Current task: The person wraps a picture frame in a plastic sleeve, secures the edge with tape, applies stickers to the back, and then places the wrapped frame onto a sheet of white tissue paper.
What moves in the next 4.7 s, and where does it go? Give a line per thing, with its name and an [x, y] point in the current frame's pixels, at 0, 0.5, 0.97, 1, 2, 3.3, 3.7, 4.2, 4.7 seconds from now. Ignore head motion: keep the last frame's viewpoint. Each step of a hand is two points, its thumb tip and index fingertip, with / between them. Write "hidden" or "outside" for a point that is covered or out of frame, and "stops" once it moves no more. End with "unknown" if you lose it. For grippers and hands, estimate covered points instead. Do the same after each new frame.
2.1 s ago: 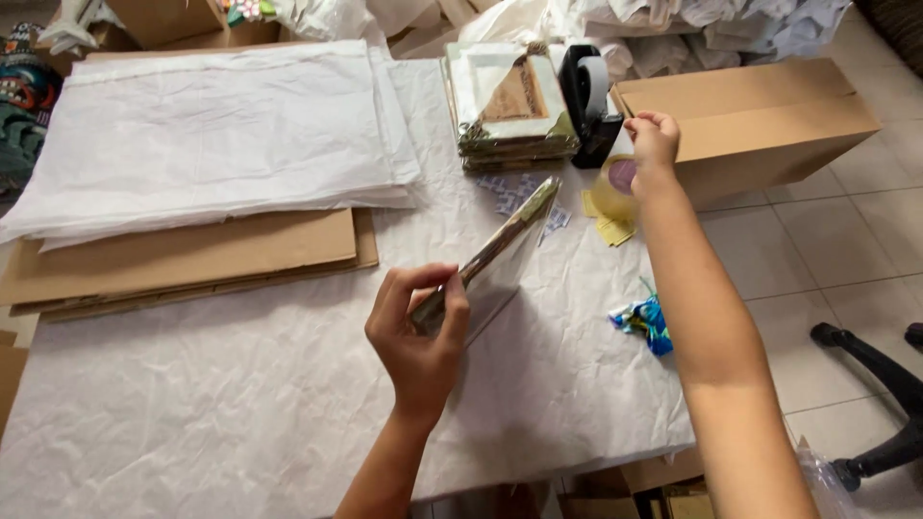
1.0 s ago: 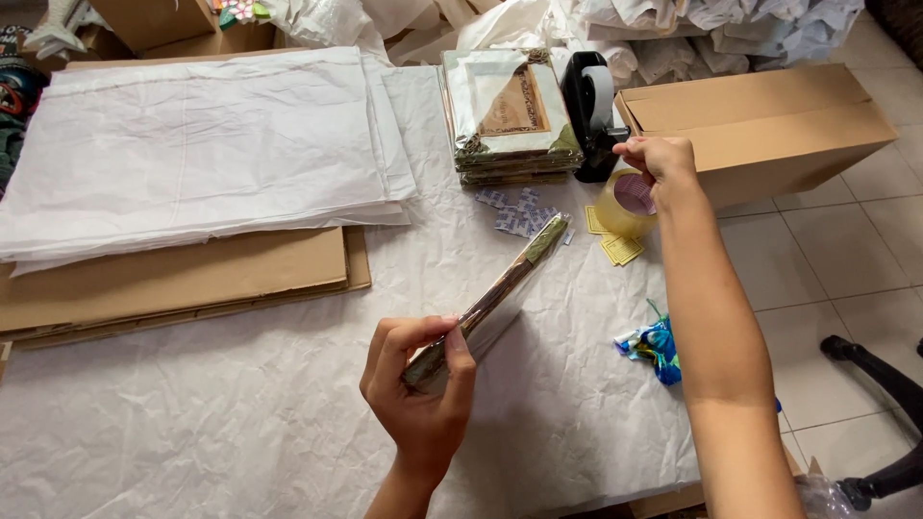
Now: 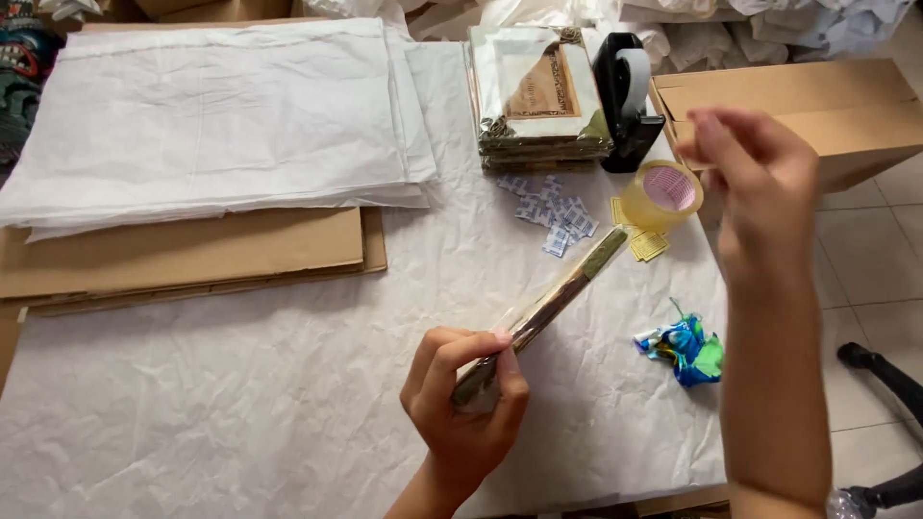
plastic-wrapped picture frame with green corners: [539, 313] [556, 355] [546, 362] [545, 362] [543, 360] [468, 281] [472, 283] [504, 272] [537, 73]
small strip of clear tape: [687, 127] [607, 299] [600, 317] [599, 319] [573, 362] hidden hidden hidden hidden
left hand: [502, 348]/[503, 345] [535, 384]/[539, 383] [540, 397]/[545, 396] [539, 397]/[545, 396] [541, 400]/[548, 399] [429, 313]/[419, 293] [394, 312]/[392, 291] [448, 326]/[452, 312] [549, 147]/[527, 141]
right hand: [693, 126]/[692, 114] [624, 343]/[624, 280] [601, 347]/[613, 283] [600, 349]/[609, 290] [585, 365]/[553, 358] [568, 351]/[589, 309] [549, 340]/[557, 309] [631, 249]/[597, 231] [606, 255]/[575, 231]

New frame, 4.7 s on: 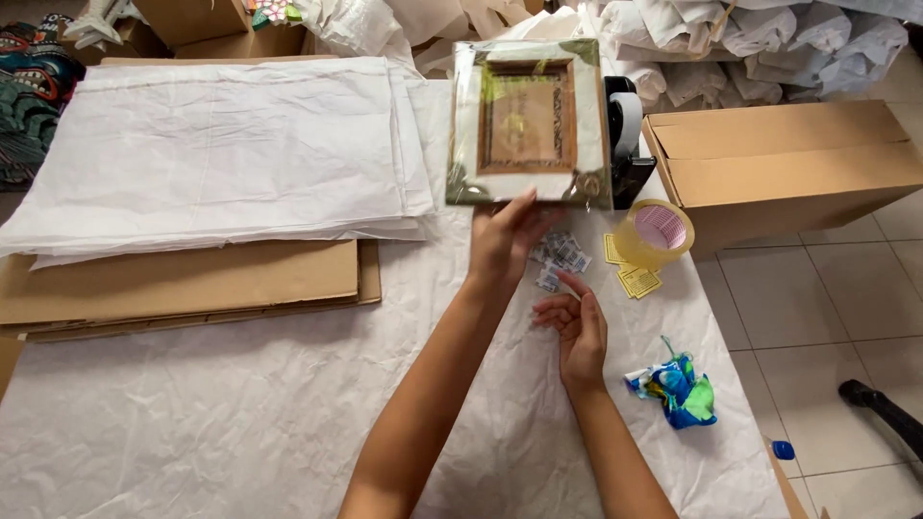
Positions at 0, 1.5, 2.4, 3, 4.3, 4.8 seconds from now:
sheet of white tissue paper: [216, 148] [216, 148] [216, 148] [216, 161] [339, 328] [363, 353]
left hand: [537, 193]/[517, 185] [530, 230]/[537, 242] [368, 266]/[371, 251] [352, 232]/[350, 232] [524, 412]/[512, 414] [337, 392]/[311, 353]
right hand: [593, 297]/[564, 271] [573, 294]/[542, 278] [523, 336]/[516, 321] [521, 348]/[512, 340] [544, 320]/[540, 343] [541, 324]/[539, 327]

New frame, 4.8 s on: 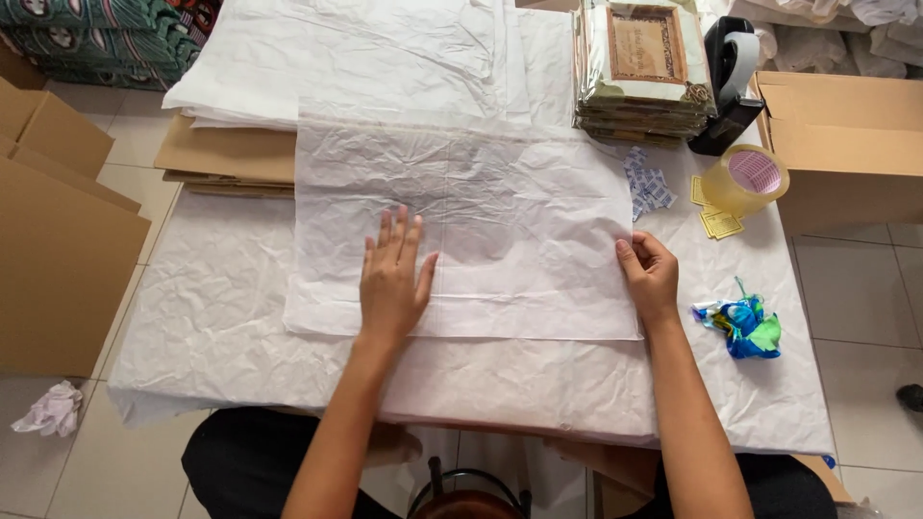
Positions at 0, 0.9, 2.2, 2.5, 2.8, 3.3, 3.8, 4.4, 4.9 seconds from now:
plastic-wrapped picture frame with green corners: [645, 48] [645, 48] [645, 48] [645, 48] [645, 48] [644, 43] [666, 23] [518, 297] [505, 311]
sheet of white tissue paper: [464, 231] [463, 332] [472, 323] stops
left hand: [440, 259]/[423, 222] [438, 336]/[406, 295] [457, 283]/[440, 238] [457, 283]/[441, 238] [458, 282]/[443, 239] [459, 280]/[443, 236] [457, 283]/[440, 236] [431, 270]/[425, 235] [428, 269]/[424, 235]
right hand: [621, 242]/[618, 245] [635, 324]/[666, 288] [530, 282]/[544, 248] [536, 274]/[548, 249] [631, 149]/[634, 145] [640, 81]/[646, 102] [661, 67]/[666, 72] [503, 378]/[516, 364] [494, 384]/[522, 387]

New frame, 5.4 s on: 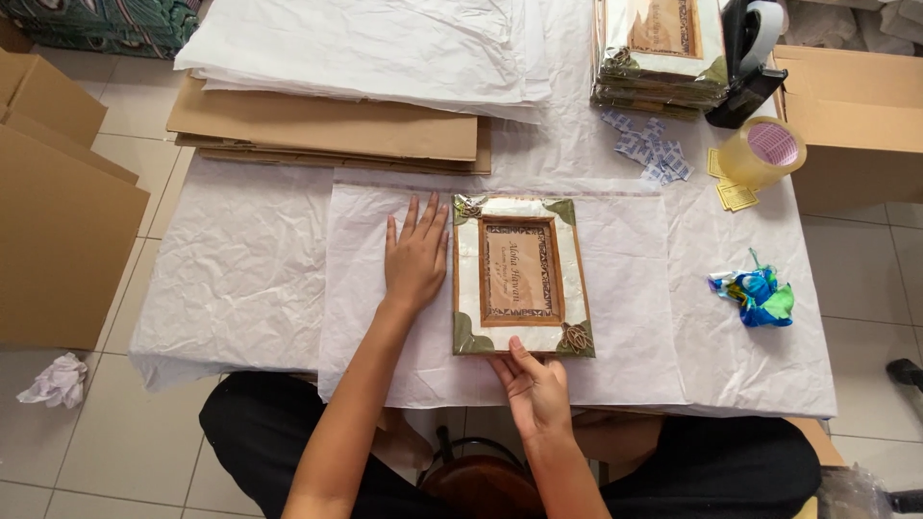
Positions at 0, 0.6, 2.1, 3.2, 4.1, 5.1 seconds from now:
plastic-wrapped picture frame with green corners: [519, 274] [540, 253] stops
stack of flat brown cardboard: [329, 130] [329, 130] [330, 129] [310, 105] stops
left hand: [447, 234]/[447, 203] [455, 237]/[451, 206] [348, 132]/[325, 158] [361, 168]/[327, 159] [446, 240]/[430, 208] [403, 165]/[392, 144]
right hand: [512, 343]/[521, 346] [567, 366]/[556, 341] [599, 293]/[597, 269] [607, 292]/[604, 266] [620, 285]/[631, 256] [616, 275]/[628, 247]

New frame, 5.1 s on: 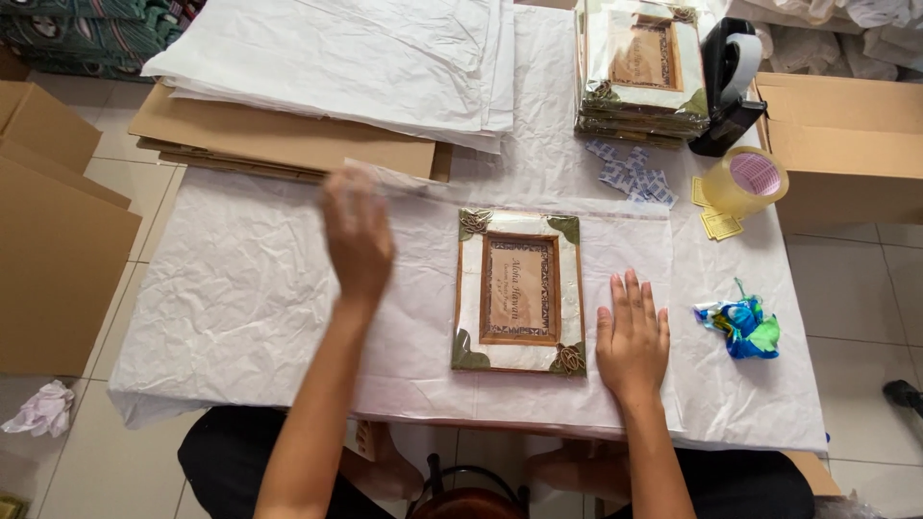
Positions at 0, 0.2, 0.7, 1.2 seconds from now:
left hand: [383, 201]/[372, 180] [450, 274]/[457, 245] [456, 277]/[457, 246] [565, 339]/[563, 285]
right hand: [601, 309]/[613, 279] [604, 305]/[615, 276] [592, 308]/[595, 281] [642, 372]/[687, 354]

